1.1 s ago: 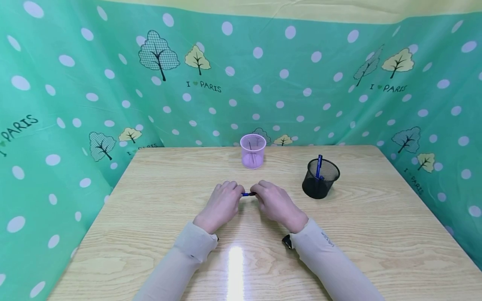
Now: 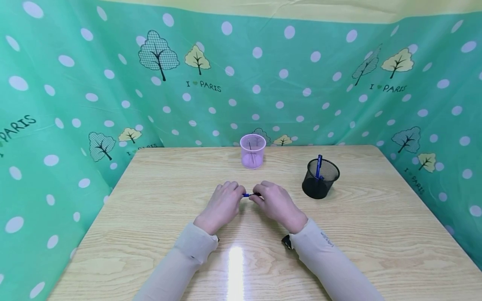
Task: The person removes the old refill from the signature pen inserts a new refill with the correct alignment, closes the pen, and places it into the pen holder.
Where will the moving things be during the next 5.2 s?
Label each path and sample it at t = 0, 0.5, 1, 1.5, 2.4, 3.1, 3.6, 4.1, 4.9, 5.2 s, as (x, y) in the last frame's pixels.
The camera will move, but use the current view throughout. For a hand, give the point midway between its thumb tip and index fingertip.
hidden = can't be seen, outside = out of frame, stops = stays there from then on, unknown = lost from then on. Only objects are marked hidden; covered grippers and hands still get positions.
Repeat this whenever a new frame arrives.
blue signature pen: (246, 195) (246, 195) (247, 195) (246, 196) (246, 195) (245, 195) (243, 196) (239, 196) (234, 195) (232, 194)
left hand: (238, 197) (240, 197) (241, 197) (241, 198) (240, 197) (240, 198) (238, 198) (233, 198) (228, 197) (227, 197)

